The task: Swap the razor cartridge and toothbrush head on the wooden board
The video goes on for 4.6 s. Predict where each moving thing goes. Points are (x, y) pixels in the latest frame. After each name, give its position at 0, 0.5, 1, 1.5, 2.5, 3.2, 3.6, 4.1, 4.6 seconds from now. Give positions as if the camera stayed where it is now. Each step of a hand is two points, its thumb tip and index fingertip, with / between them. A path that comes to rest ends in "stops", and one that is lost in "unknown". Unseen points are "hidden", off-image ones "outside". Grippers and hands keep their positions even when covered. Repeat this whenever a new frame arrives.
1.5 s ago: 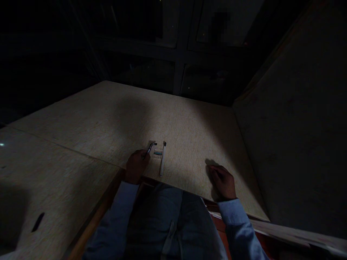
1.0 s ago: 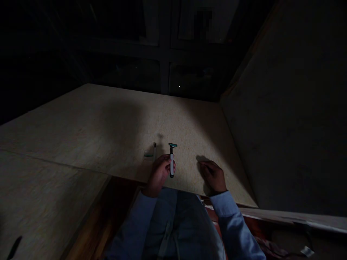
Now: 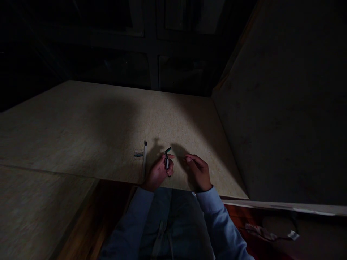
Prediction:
black and silver razor handle: (167, 163) (168, 164) (169, 166) (168, 168) (168, 169) (168, 170) (168, 170) (170, 168) (171, 169)
black razor cartridge with teal strip: (168, 149) (172, 154) (174, 157) (175, 158) (176, 160) (175, 162) (178, 160) (188, 152) (191, 150)
left hand: (165, 155)/(173, 158) (169, 158)/(173, 163) (168, 158)/(174, 166) (170, 159)/(172, 169) (170, 160)/(172, 170) (170, 161)/(172, 171) (169, 161)/(171, 171) (170, 161)/(175, 164) (173, 158)/(172, 160)
right hand: (187, 159)/(184, 156) (175, 158)/(172, 151) (176, 161)/(173, 153) (176, 163)/(173, 155) (177, 166)/(173, 156) (176, 168)/(174, 157) (180, 166)/(176, 156) (191, 155)/(185, 149) (194, 153)/(188, 146)

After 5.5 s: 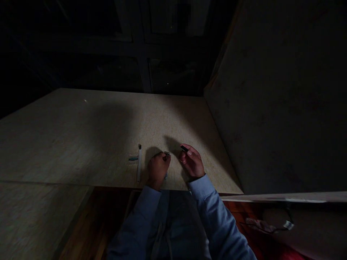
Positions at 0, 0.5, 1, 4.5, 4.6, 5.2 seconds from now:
black razor cartridge with teal strip: (184, 149) (176, 157) (173, 162) hidden hidden (162, 160)
white toothbrush with dark bristles: (139, 162) (139, 162) (139, 162) (154, 159) (167, 155) (171, 159)
left hand: (169, 156)/(168, 159) (174, 163)/(174, 153) (170, 163)/(175, 160) unknown
right hand: (187, 152)/(182, 146) (178, 159)/(174, 153) (172, 167)/(171, 158) (154, 171)/(154, 166) (160, 167)/(160, 161) (164, 164)/(163, 160)

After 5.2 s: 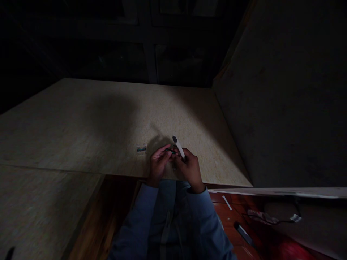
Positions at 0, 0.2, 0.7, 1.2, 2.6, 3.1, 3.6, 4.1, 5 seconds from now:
white toothbrush with dark bristles: (181, 150) (181, 152) (182, 153) (181, 153) (180, 157) (184, 157) (179, 159) (183, 156) (177, 161)
left hand: (171, 152)/(170, 145) (171, 153)/(170, 146) (166, 148)/(171, 153) (164, 149)/(173, 159) (165, 150)/(170, 152) (165, 150)/(171, 152) (164, 150)/(172, 151) stops
right hand: (174, 155)/(172, 151) (175, 155)/(172, 153) (175, 155)/(172, 152) (175, 155)/(171, 158) (181, 161)/(176, 157) (184, 161)/(182, 157) (178, 164)/(176, 161) (182, 161)/(180, 160) (175, 165)/(175, 169)

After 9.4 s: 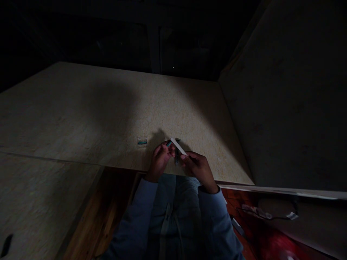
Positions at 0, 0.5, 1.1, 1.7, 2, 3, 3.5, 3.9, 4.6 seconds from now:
black razor cartridge with teal strip: (169, 144) (170, 143) (180, 151) (180, 151) (182, 152) (180, 154) (179, 153) (177, 152) (174, 151)
white toothbrush with dark bristles: (183, 152) (179, 156) (187, 150) (187, 151) (191, 150) (185, 153) (186, 154) (185, 154) (183, 155)
left hand: (166, 146)/(171, 144) (166, 145)/(174, 142) (180, 154)/(179, 151) (177, 151)/(178, 151) (177, 149)/(176, 156) (176, 150)/(175, 155) (176, 150)/(176, 156) (174, 152)/(177, 158) (172, 153)/(174, 160)
right hand: (181, 156)/(180, 161) (180, 159)/(178, 170) (179, 158)/(180, 152) (181, 156)/(179, 153) (182, 155)/(182, 152) (178, 158)/(177, 156) (180, 157)/(177, 154) (178, 157)/(175, 158) (175, 157)/(172, 162)

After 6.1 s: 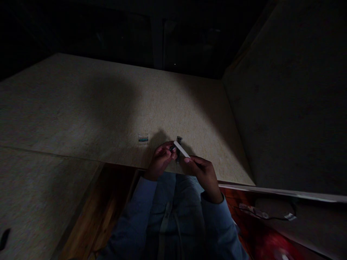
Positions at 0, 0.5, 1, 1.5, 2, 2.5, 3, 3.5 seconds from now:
black razor cartridge with teal strip: (172, 147) (172, 147) (173, 147) (172, 147) (172, 147) (173, 146) (172, 146) (180, 149)
white toothbrush with dark bristles: (186, 155) (187, 155) (187, 154) (181, 157) (186, 154) (192, 151) (202, 151) (212, 159)
left hand: (171, 151)/(175, 145) (171, 150)/(175, 144) (171, 151)/(175, 143) (174, 149)/(174, 143) (170, 150)/(174, 143) (170, 150)/(174, 143) (169, 149)/(173, 143) (183, 155)/(177, 147)
right hand: (185, 160)/(181, 159) (186, 160)/(182, 160) (187, 159)/(183, 158) (182, 162)/(178, 168) (186, 159)/(182, 159) (191, 156)/(188, 159) (204, 155)/(199, 157) (216, 164)/(208, 166)

